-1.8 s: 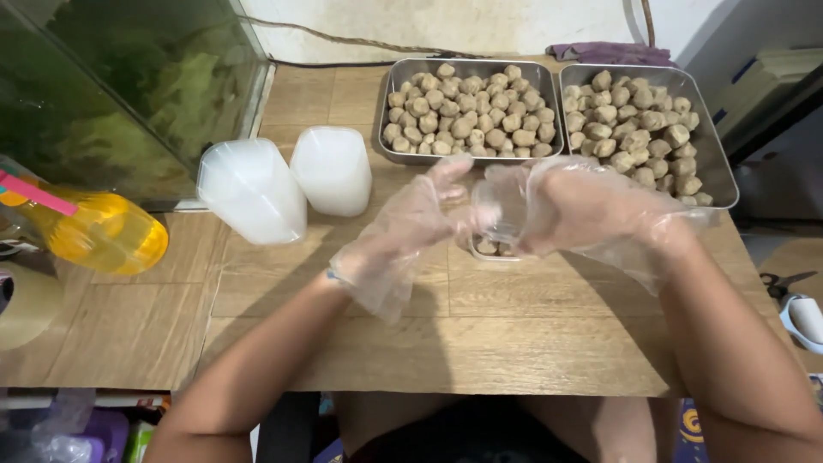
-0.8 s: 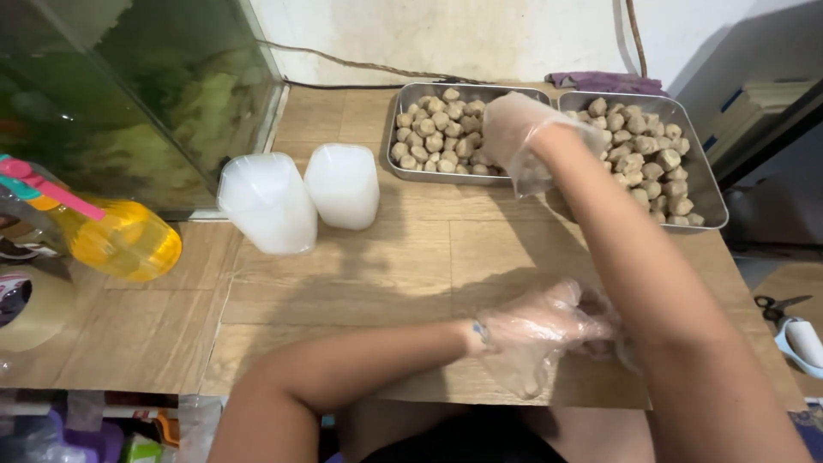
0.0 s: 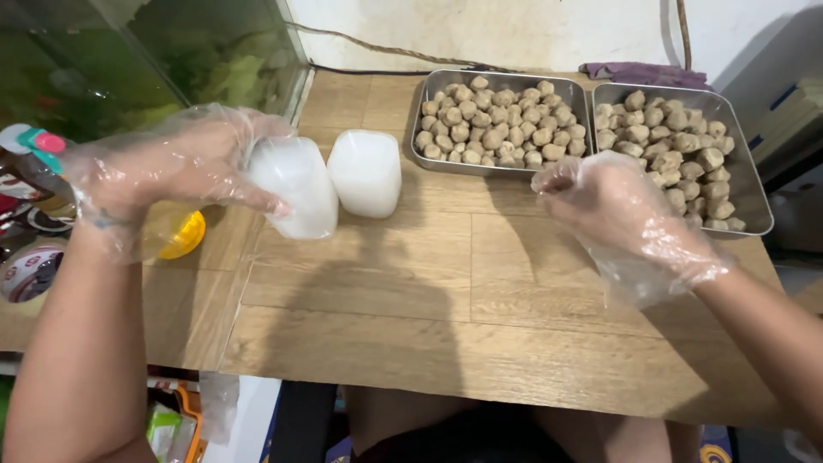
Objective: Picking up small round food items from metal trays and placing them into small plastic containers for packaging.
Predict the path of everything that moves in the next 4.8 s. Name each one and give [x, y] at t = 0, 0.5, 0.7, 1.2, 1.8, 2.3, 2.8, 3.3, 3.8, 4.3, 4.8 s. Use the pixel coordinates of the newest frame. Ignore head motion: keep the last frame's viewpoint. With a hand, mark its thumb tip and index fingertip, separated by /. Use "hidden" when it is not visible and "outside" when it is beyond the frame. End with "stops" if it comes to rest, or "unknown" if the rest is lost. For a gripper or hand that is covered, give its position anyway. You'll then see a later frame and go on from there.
small clear plastic container: [285, 171] [314, 135] [501, 257] [516, 270] [515, 255] [515, 257] [515, 260] [517, 257] [518, 259] [516, 262] [520, 256]
left hand: [284, 214]/[296, 176] [306, 197]/[331, 85] [495, 291]/[520, 234] [521, 316]/[526, 229] [504, 294]/[520, 218] [513, 294]/[529, 228] [511, 304]/[521, 247] [508, 297]/[515, 212] [511, 302]/[521, 247] [514, 307]/[500, 211] [420, 217]/[435, 178]
right hand: [544, 204]/[534, 203] [557, 214]/[552, 208] [541, 249]/[539, 235] [555, 241]/[550, 232] [525, 150]/[533, 193] [533, 247]/[533, 275] [553, 143]/[553, 149] [521, 239]/[519, 259] [555, 170]/[564, 170] [497, 259]/[505, 253] [584, 178]/[577, 175]

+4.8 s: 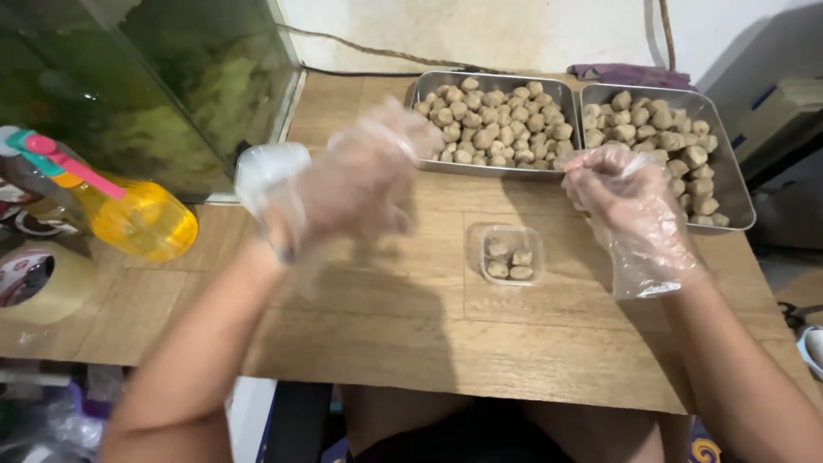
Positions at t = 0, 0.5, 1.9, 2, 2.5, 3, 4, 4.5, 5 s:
small clear plastic container: [511, 255] [511, 255] [512, 258] [513, 259] [533, 267] [637, 346] hidden hidden hidden
clear plastic lid: [358, 154] [361, 152] [517, 251] [518, 253] [538, 259] [642, 339] hidden hidden hidden
small clear plastic container: [271, 174] [271, 174] [271, 174] [271, 174] [271, 174] [271, 174] [275, 179] [270, 182] [267, 144]
left hand: [413, 218]/[428, 180] [347, 198]/[378, 132] [518, 314]/[530, 243] [510, 314]/[518, 237] [542, 268]/[548, 238] [650, 351]/[642, 360] [267, 224]/[290, 134] [247, 220]/[274, 170] [247, 195]/[266, 102]
right hand: [573, 178]/[566, 176] [560, 186]/[555, 179] [520, 244]/[511, 231] [520, 244]/[511, 231] [525, 220]/[516, 207] [484, 60]/[493, 101] [543, 182]/[558, 161] [545, 195]/[551, 164] [528, 190]/[549, 167]

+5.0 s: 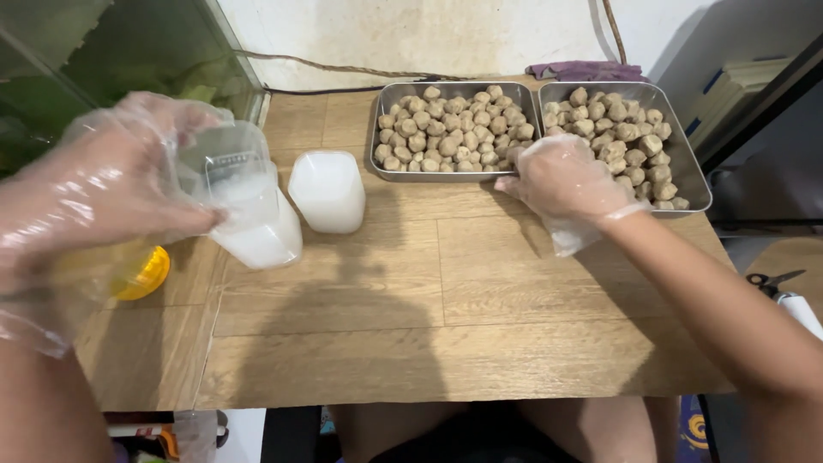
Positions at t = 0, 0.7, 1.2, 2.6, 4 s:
small clear plastic container: [229, 167] [391, 223] [475, 253] [473, 260] [481, 244]
round beige food ball: hidden hidden [510, 158] hidden [493, 252]
left hand: [212, 221]/[224, 126] [399, 276]/[409, 174] [493, 284]/[477, 189] [469, 113]/[413, 69] [477, 279]/[474, 253]
right hand: [497, 189]/[515, 164] [485, 188]/[508, 183] [501, 171]/[520, 191] [449, 265]/[459, 278] [499, 168]/[513, 164]

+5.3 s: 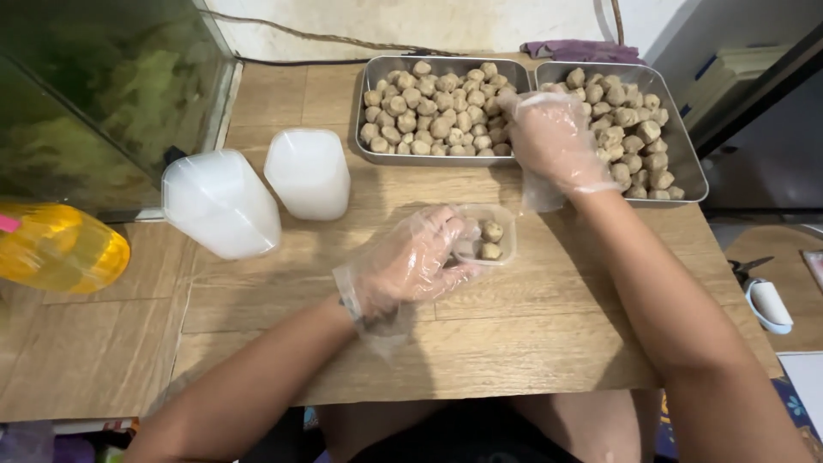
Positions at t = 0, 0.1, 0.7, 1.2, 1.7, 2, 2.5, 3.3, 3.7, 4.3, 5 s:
clear plastic lid: [305, 158] [305, 158] [305, 158] [305, 158] [305, 158] [306, 156] [308, 153] [490, 222] [482, 229] hidden hidden
left hand: [476, 270]/[472, 227] [477, 269]/[459, 236] [479, 273]/[485, 234] [484, 273]/[474, 219] [482, 269]/[465, 222] [351, 210]/[409, 130] [299, 199]/[314, 141] [472, 193]/[446, 157] [474, 226]/[468, 210] [587, 314]/[575, 288] [195, 243]/[218, 142]
right hand: [531, 117]/[507, 116] [534, 121]/[510, 122] [506, 142]/[521, 139] [496, 141]/[511, 137] [477, 218]/[486, 215] [528, 152]/[519, 161] [536, 148]/[539, 168] [525, 263]/[522, 256] [505, 282]/[511, 241] [417, 43]/[416, 63] [523, 104]/[522, 119]

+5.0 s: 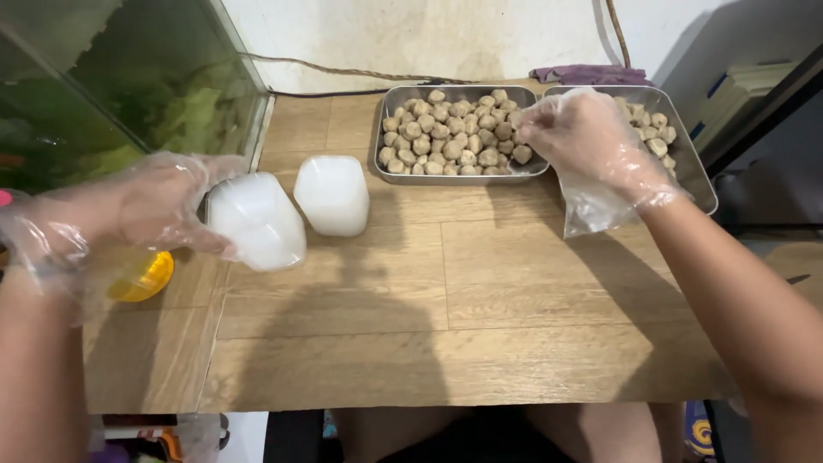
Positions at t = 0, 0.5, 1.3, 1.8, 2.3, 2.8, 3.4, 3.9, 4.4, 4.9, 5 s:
small clear plastic container: [248, 207] [245, 208] [476, 276] [492, 250] stops
left hand: [229, 255]/[251, 167] [225, 256]/[249, 186] [458, 326]/[476, 236] [500, 293]/[497, 206] [492, 290]/[486, 213] [493, 286]/[493, 260] [492, 287]/[487, 250] [486, 293]/[483, 241] [503, 294]/[491, 217] [491, 287]/[488, 251] [493, 289]/[487, 245]
right hand: [521, 127]/[522, 141] [537, 142]/[545, 175] [526, 175]/[528, 182] [472, 158]/[477, 155] [526, 235]/[509, 256] [478, 189]/[497, 185] [524, 238]/[541, 248] [517, 156]/[526, 162] [492, 259]/[506, 255] [486, 167]/[486, 164] [484, 164]/[493, 156]

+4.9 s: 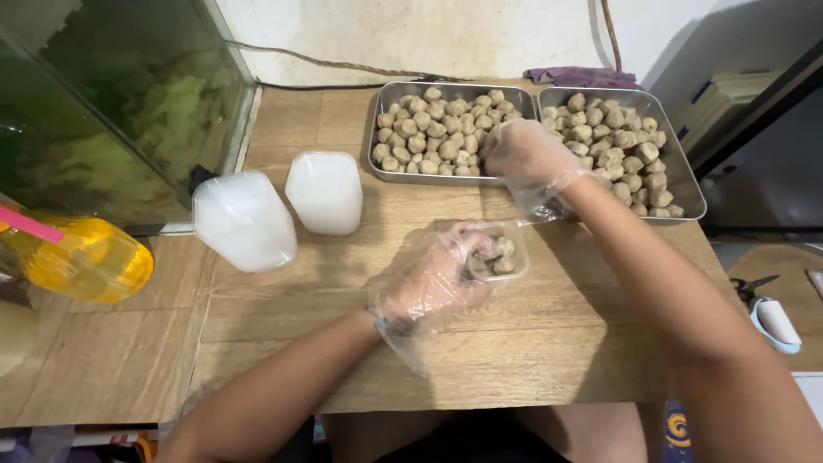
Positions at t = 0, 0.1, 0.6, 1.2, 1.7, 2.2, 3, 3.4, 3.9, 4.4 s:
small clear plastic container: [495, 252] [495, 252] [491, 254] [496, 250] [496, 250] [496, 250] [496, 257] [620, 327] hidden hidden
clear plastic lid: [323, 179] [323, 179] [323, 179] [325, 176] [324, 171] [483, 155] [499, 247] [625, 321] hidden hidden
left hand: [490, 291]/[487, 254] [492, 292]/[487, 247] [501, 294]/[490, 233] [332, 219]/[333, 165] [321, 212]/[335, 154] [502, 222]/[498, 119] [490, 238]/[481, 227] [603, 312]/[598, 305] [333, 232]/[337, 151] [233, 254]/[243, 187]
right hand: [482, 167]/[482, 165] [481, 165]/[489, 157] [489, 259]/[495, 253] [547, 174]/[544, 173] [540, 182]/[536, 181] [525, 249]/[524, 150] [508, 286]/[504, 257] [445, 86]/[441, 97] [494, 149]/[476, 170] [538, 177]/[564, 219]

